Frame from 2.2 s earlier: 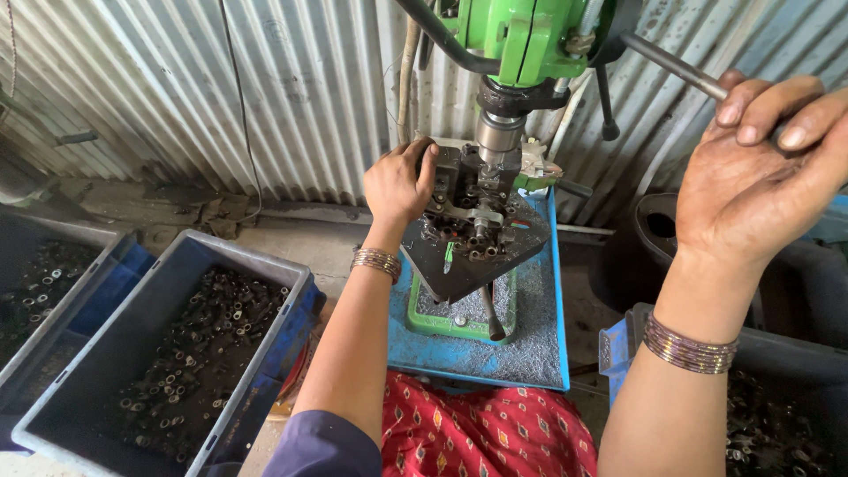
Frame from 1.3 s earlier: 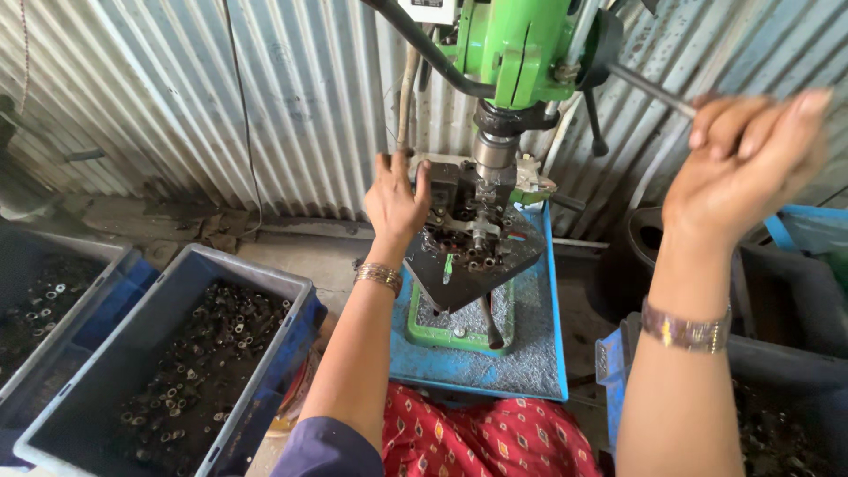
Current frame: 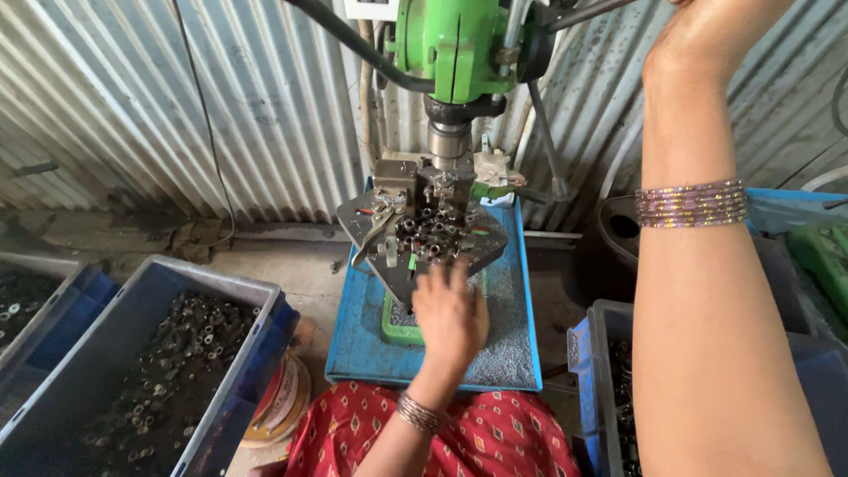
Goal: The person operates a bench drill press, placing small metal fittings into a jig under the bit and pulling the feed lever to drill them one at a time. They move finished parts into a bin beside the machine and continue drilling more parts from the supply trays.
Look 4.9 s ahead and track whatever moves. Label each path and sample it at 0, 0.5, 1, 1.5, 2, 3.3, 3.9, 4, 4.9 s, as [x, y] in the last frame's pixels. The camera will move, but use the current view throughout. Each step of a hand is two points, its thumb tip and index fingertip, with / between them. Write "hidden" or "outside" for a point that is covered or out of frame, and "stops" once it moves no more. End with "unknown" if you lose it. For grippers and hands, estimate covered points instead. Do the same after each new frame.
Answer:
drill press feed lever: hidden hidden hidden [616, 5] [612, 7] [611, 66] [606, 73] [606, 73] [602, 80]
metal jig clamp lever: [378, 231] [378, 231] [378, 231] [378, 231] [395, 217] [425, 226] stops
small metal fitting: hidden hidden [447, 268] [444, 208] hidden hidden hidden hidden hidden
left hand: [481, 289]/[466, 254] [453, 279]/[435, 264] [469, 260]/[459, 250] [437, 204]/[436, 199] [392, 201]/[381, 183] [404, 161]/[391, 163] stops

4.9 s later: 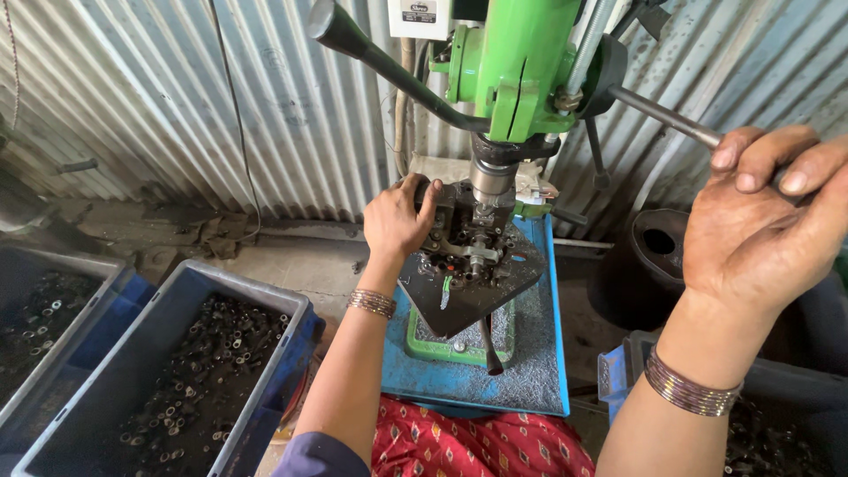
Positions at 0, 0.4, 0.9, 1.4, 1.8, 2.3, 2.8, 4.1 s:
drill press feed lever: [666, 115] [665, 118] [664, 119] [662, 122] [658, 123] [658, 126] [652, 133] [670, 49]
metal jig clamp lever: [454, 249] [456, 249] [456, 249] [455, 248] [455, 248] [455, 249] [455, 248] [408, 253]
left hand: [437, 182]/[422, 183] [437, 181]/[423, 182] [436, 182]/[424, 182] [434, 181]/[423, 181] [431, 181]/[422, 180] [430, 181]/[421, 181] [428, 180]/[421, 180] [558, 300]/[544, 273]
right hand: [833, 178]/[770, 208] [828, 182]/[763, 212] [830, 187]/[762, 220] [829, 191]/[759, 226] [825, 196]/[753, 231] [826, 199]/[752, 237] [813, 215]/[739, 250] outside/[832, 47]

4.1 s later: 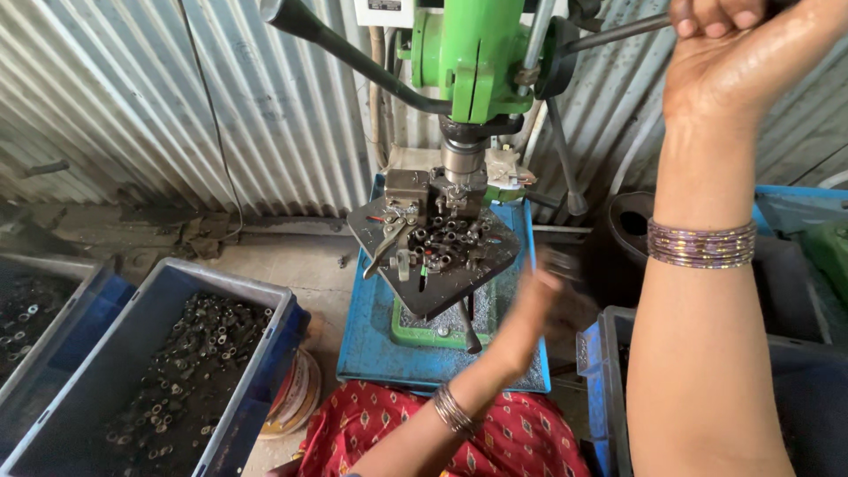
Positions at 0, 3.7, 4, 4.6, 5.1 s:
drill press feed lever: [623, 30] [628, 30] [625, 31] [626, 35] [625, 78]
metal jig clamp lever: [388, 241] [388, 241] [388, 241] [430, 234] [432, 235]
left hand: [533, 279]/[520, 255] [458, 227]/[456, 229] [455, 213]/[445, 210] [408, 184]/[381, 155] [413, 185]/[389, 162]
right hand: outside/[766, 24] outside/[764, 43] outside/[762, 38] outside/[774, 18] [829, 102]/[738, 133]

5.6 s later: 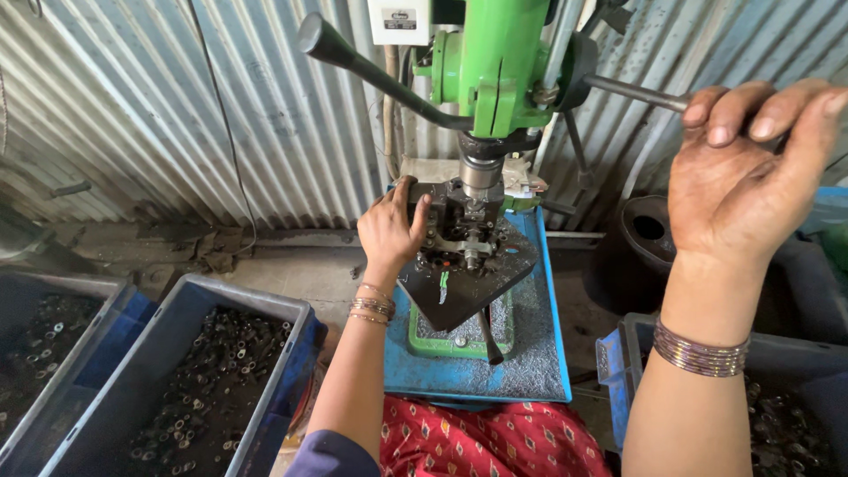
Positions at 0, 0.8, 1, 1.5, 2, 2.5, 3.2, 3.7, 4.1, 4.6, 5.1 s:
drill press feed lever: [641, 94] [640, 98] [640, 99] [640, 101] [638, 104] [637, 106] [636, 109] [636, 111] stops
right hand: [838, 135]/[752, 164] [833, 145]/[745, 175] [830, 145]/[743, 175] [826, 152]/[740, 181] [821, 156]/[737, 186] [814, 160]/[733, 192] [813, 165]/[733, 198] [808, 167]/[729, 200] [801, 169]/[725, 202] [800, 171]/[725, 206] [795, 176]/[721, 210]

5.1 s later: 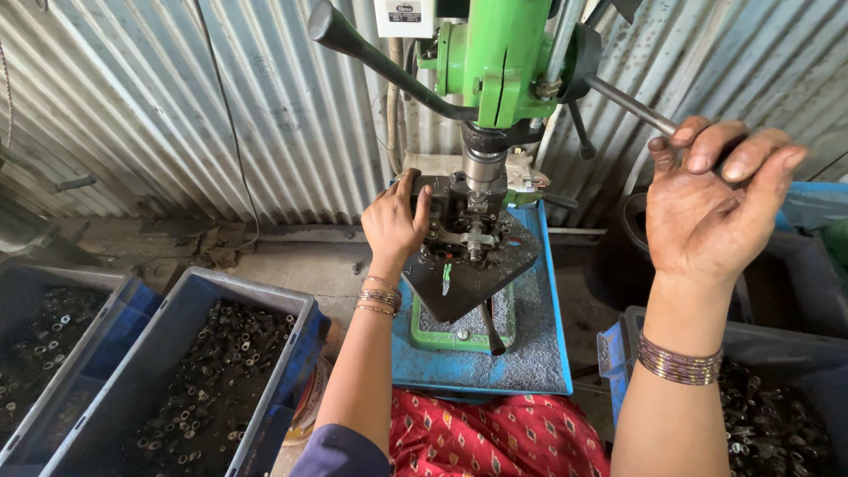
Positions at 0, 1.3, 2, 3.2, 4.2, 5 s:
drill press feed lever: [637, 107] [644, 36] [641, 36] [643, 39] [649, 42] [647, 79]
metal jig clamp lever: [453, 237] [408, 248] [408, 248] [408, 248] [450, 237] [451, 238]
left hand: [427, 185]/[413, 170] [477, 245]/[450, 214] [599, 294]/[597, 262] [470, 232]/[454, 229] [424, 177]/[401, 151] [429, 179]/[416, 176]
right hand: [796, 165]/[723, 200] outside/[777, 33] outside/[765, 46] outside/[778, 34] outside/[798, 35] [768, 89]/[731, 134]

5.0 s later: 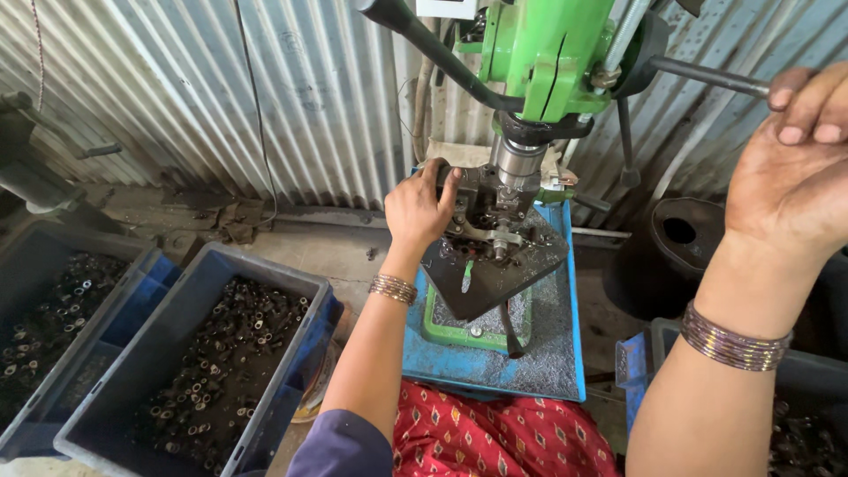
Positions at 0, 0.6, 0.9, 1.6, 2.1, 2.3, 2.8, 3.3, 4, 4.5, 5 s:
drill press feed lever: [713, 77] [709, 82] [706, 83] [710, 92] [708, 95] [708, 96] [707, 99] [706, 102] [664, 75] [708, 107] [698, 110]
right hand: outside/[806, 145] outside/[794, 161] outside/[790, 171] outside/[790, 185] outside/[789, 195] outside/[788, 199] outside/[782, 208] outside/[778, 213] [711, 150]/[686, 205] [800, 166]/[746, 220] [842, 182]/[764, 230]

